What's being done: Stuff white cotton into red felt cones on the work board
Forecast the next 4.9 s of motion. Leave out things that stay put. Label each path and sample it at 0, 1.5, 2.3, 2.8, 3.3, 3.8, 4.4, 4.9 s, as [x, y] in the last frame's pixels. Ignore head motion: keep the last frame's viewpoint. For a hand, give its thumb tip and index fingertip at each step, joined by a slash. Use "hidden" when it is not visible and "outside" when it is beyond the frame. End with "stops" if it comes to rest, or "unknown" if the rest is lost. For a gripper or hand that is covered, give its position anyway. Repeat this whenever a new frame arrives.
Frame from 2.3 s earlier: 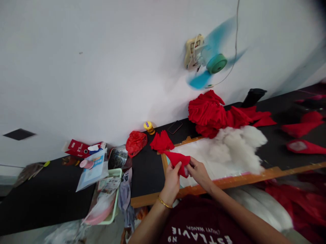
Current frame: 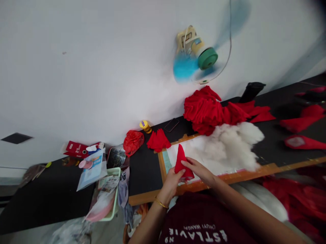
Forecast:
stuffed red felt cone: [182, 163] [273, 104] stops
red felt cone: hidden hidden [160, 140] [160, 141] [172, 166] [174, 167] [188, 162] [184, 160]
wad of white cotton: hidden hidden hidden hidden hidden hidden [194, 150] [185, 148]
left hand: [187, 169]/[187, 168] [184, 176]/[182, 177] [167, 186]/[170, 196] [162, 177]/[162, 182] [169, 164]/[168, 157] [169, 161]/[169, 163] [189, 156]/[189, 156] [182, 152]/[177, 149]

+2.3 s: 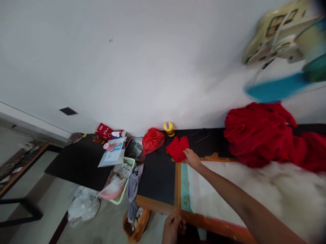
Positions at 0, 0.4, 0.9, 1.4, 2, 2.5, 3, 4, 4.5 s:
red felt cone: [183, 149] [184, 152] [195, 194] [197, 195] [215, 195] [209, 186] [206, 189] [213, 198] [212, 196]
wad of white cotton: hidden hidden hidden hidden [230, 184] [213, 172] [208, 176] [219, 184] [215, 177]
left hand: [182, 212]/[183, 224] [178, 198]/[176, 203] [191, 189]/[192, 179] [192, 185]/[191, 186] [219, 186]/[219, 187] [208, 175]/[202, 168] [208, 181]/[205, 170] [217, 188]/[219, 181] [212, 181]/[206, 170]
right hand: [186, 158]/[183, 154] [191, 157]/[189, 155] [194, 186]/[190, 184] [248, 188]/[245, 190] [232, 180]/[228, 181] [259, 180]/[256, 179] [212, 178]/[210, 181] [223, 184]/[219, 185] unknown

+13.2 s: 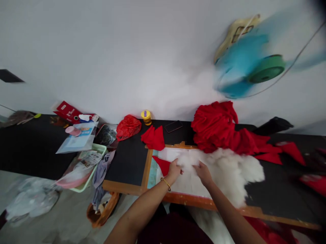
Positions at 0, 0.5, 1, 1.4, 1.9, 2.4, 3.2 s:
wad of white cotton: [187, 162] [185, 165] [182, 168] [174, 168] [171, 169] stops
right hand: [196, 166]/[193, 165] [204, 162]/[208, 153] [185, 169]/[185, 171] [181, 167]/[180, 167] [180, 169]/[181, 169] [179, 169]/[176, 169] [174, 165]/[174, 169]

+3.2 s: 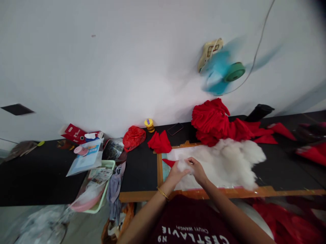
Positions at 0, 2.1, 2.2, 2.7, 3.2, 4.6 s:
right hand: [185, 160]/[186, 164] [183, 161]/[183, 156] [183, 160]/[182, 157] [185, 159]/[182, 155] [187, 154]/[182, 157] [186, 177]/[181, 163]

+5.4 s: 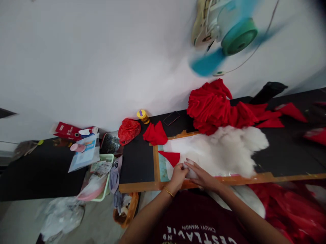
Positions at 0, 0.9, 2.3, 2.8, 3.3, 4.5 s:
red felt cone: [172, 158] [172, 153] [164, 151] [160, 153] [168, 156] [170, 165]
wad of white cotton: [190, 171] [200, 165] [177, 153] hidden hidden hidden
left hand: [191, 168]/[190, 168] [176, 158]/[177, 158] [164, 145]/[161, 140] [167, 149]/[157, 141] [176, 154]/[169, 145] [168, 154]/[163, 145]
right hand: [190, 178]/[184, 163] [196, 166]/[195, 162] [167, 153]/[165, 153] [160, 156]/[157, 155] [171, 154]/[166, 150] [169, 164]/[166, 156]

